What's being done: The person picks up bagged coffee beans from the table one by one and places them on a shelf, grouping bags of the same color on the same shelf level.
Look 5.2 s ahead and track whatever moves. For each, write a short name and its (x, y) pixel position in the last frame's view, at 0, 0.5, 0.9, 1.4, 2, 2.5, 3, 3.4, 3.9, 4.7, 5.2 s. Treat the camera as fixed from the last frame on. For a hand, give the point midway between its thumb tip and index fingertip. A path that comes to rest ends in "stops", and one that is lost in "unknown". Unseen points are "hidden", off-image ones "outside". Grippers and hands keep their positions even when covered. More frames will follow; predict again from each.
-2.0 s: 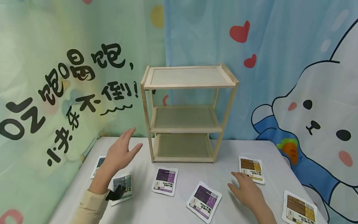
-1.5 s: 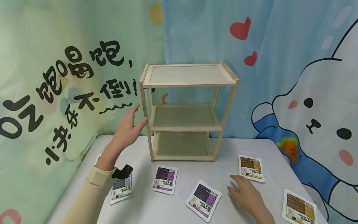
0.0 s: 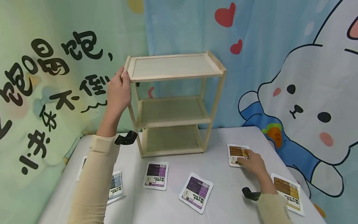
yellow-brown coffee bag: (238, 155) (238, 156) (237, 154) (240, 144) (247, 124) (245, 104) (228, 78) (198, 62) (166, 58) (145, 63) (139, 66)
right hand: (249, 152) (246, 151) (245, 148) (249, 137) (256, 117) (255, 99) (239, 74) (210, 59) (180, 54) (162, 59) (159, 60)

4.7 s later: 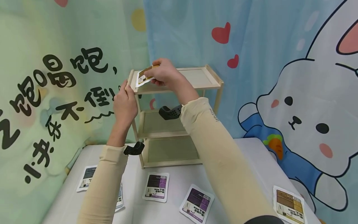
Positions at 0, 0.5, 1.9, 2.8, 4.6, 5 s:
yellow-brown coffee bag: (289, 205) (289, 205) (289, 205) hidden hidden (274, 193)
right hand: (163, 72) (160, 73) (186, 78) (248, 134) unknown

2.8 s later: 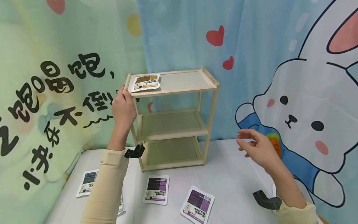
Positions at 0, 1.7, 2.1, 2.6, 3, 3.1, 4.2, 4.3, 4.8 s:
yellow-brown coffee bag: hidden hidden (273, 191) (256, 171) (247, 158) (246, 155) (210, 88) (207, 83) (193, 67)

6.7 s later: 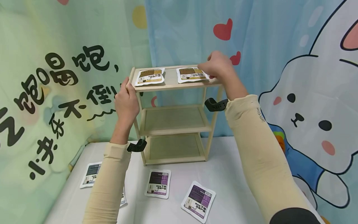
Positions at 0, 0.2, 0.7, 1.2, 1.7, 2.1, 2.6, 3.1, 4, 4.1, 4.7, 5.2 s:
purple coffee bag: (158, 184) (158, 184) (158, 184) (158, 184) (158, 184) (158, 184) (158, 184) (156, 182) (156, 176) (156, 174) (160, 168) (164, 151)
right hand: (214, 72) (213, 68) (211, 79) (205, 115) (200, 146) (192, 165) (182, 176) (175, 176) (173, 172) (173, 171) (178, 165) (182, 150)

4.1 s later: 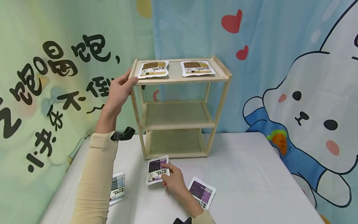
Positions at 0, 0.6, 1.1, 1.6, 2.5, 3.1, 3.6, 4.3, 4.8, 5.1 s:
purple coffee bag: (158, 170) (162, 164) (167, 147) (163, 125) (157, 110) (157, 113) stops
right hand: (175, 167) (180, 161) (185, 146) (181, 126) (175, 108) (174, 112) (175, 114) (178, 120) (192, 144) (205, 159)

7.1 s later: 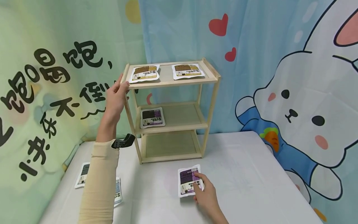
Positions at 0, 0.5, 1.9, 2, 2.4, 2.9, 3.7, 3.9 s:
purple coffee bag: (190, 180) (187, 162) (184, 107) (183, 106) (184, 109) (184, 112) (185, 115) (185, 115)
right hand: (204, 173) (203, 156) (200, 103) (200, 103) (200, 105) (200, 108) (203, 112) (202, 114)

